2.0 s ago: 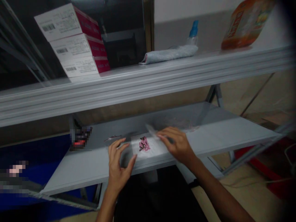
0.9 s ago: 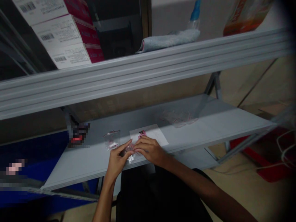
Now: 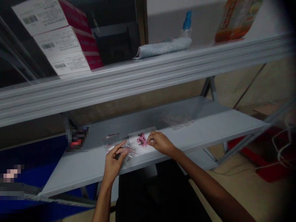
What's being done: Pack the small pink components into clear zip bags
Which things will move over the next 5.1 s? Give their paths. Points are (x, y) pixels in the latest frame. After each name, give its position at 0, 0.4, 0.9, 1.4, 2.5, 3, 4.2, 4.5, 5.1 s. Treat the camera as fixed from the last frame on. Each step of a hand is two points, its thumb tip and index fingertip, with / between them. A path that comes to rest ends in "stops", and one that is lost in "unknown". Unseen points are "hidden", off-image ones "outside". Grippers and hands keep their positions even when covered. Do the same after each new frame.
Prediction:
clear zip bag: (128, 153) (132, 156) (129, 154) (132, 155) (133, 159) (135, 157) (134, 159) (131, 156) (136, 160)
small pink components: hidden hidden (125, 165) (127, 166) (129, 169) (130, 169) (131, 169) (128, 165) (142, 168)
left hand: (128, 149)/(126, 141) (132, 152)/(130, 141) (128, 149)/(130, 145) (130, 150)/(132, 147) (134, 153)/(136, 149) (134, 153)/(136, 149) (135, 154)/(136, 146) (130, 149)/(129, 143) (132, 151)/(131, 150)
right hand: (149, 142)/(148, 143) (143, 142)/(142, 142) (147, 141)/(144, 142) (146, 144)/(145, 146) (146, 144)/(145, 145) (144, 143)/(143, 145) (138, 148)/(137, 150) (137, 150)/(137, 153) (135, 150)/(136, 152)

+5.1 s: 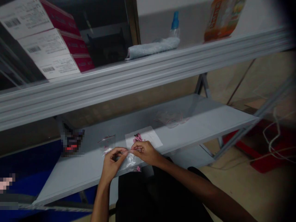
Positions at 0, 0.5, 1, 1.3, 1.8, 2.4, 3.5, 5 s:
clear zip bag: (133, 162) (134, 161) (135, 160) (131, 159) (132, 159) (131, 161) (108, 149) (108, 147)
small pink components: (138, 169) (141, 168) (141, 166) (137, 166) (138, 166) (136, 168) (114, 156) hidden
left hand: (128, 153)/(128, 152) (129, 153)/(129, 154) (129, 153)/(129, 154) (126, 152)/(126, 153) (128, 153)/(129, 154) (128, 154)/(128, 155) (100, 147)/(100, 144) (127, 152)/(128, 155)
right hand: (131, 152)/(132, 154) (131, 154)/(131, 154) (132, 152)/(133, 154) (132, 150)/(134, 153) (133, 151)/(134, 154) (132, 153)/(133, 155) (166, 121)/(159, 118) (137, 145)/(134, 146)

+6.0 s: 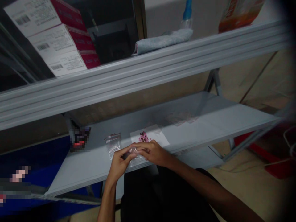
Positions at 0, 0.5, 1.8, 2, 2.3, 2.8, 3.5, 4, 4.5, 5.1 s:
clear zip bag: (136, 157) (127, 149) (134, 154) (134, 155) (135, 154) (135, 153) (134, 154) (135, 157) (136, 154) (133, 158)
left hand: (136, 153)/(136, 145) (127, 147)/(125, 139) (134, 150)/(133, 142) (134, 150)/(133, 142) (135, 150)/(133, 142) (135, 151)/(133, 143) (135, 150)/(134, 142) (137, 153)/(136, 143) (136, 151)/(137, 143) (135, 151)/(135, 142)
right hand: (138, 151)/(131, 148) (152, 137)/(150, 136) (150, 138)/(145, 134) (150, 138)/(145, 136) (149, 138)/(146, 137) (149, 138)/(147, 140) (149, 137)/(149, 139) (139, 148)/(137, 150) (140, 145)/(139, 145) (138, 150)/(134, 153)

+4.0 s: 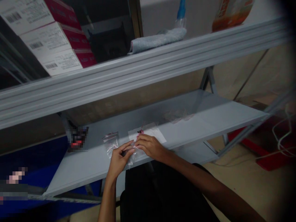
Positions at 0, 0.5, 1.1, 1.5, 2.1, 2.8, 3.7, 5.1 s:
small pink components: hidden hidden hidden (130, 164) (130, 166) (132, 164) (143, 162) (138, 164)
left hand: (135, 151)/(133, 141) (134, 149)/(134, 141) (132, 149)/(133, 140) (127, 146)/(125, 142) (132, 149)/(130, 143) (130, 147)/(129, 142) (132, 151)/(133, 150) (132, 148)/(131, 149)
right hand: (137, 146)/(134, 149) (138, 143)/(137, 144) (135, 148)/(132, 151) (147, 142)/(145, 143) (148, 139)/(146, 140) (135, 148)/(133, 148) (135, 149)/(135, 151) (136, 145)/(138, 149)

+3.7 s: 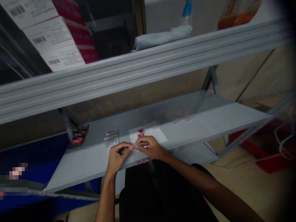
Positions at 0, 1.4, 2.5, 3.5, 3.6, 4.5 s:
clear zip bag: (140, 155) (138, 155) (124, 152) (115, 142) (116, 139) (115, 138)
clear zip bag: (151, 126) (151, 126) (151, 126) (153, 125) (153, 123) (126, 147)
small pink components: (144, 162) (139, 163) (125, 159) hidden hidden hidden
left hand: (133, 150)/(134, 149) (132, 147)/(132, 148) (116, 145)/(115, 143) (117, 147)/(115, 142) (115, 144)/(113, 140) (123, 143)/(118, 140)
right hand: (136, 148)/(136, 150) (137, 144)/(138, 148) (144, 136)/(141, 138) (158, 126)/(154, 122) (160, 123)/(156, 122) (142, 146)/(134, 139)

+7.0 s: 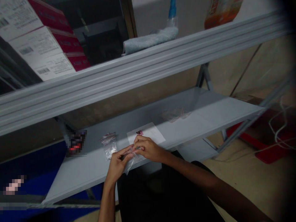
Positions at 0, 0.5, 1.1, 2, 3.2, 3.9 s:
clear zip bag: (131, 160) (130, 157) (124, 152) (128, 153) (131, 153) (133, 157)
left hand: (134, 154)/(133, 146) (131, 151)/(133, 144) (124, 149)/(120, 141) (130, 150)/(129, 144) (131, 151)/(131, 144) (132, 151)/(131, 142)
right hand: (133, 152)/(132, 153) (132, 151)/(133, 152) (144, 141)/(143, 141) (145, 139)/(144, 138) (141, 142)/(139, 142) (134, 150)/(128, 144)

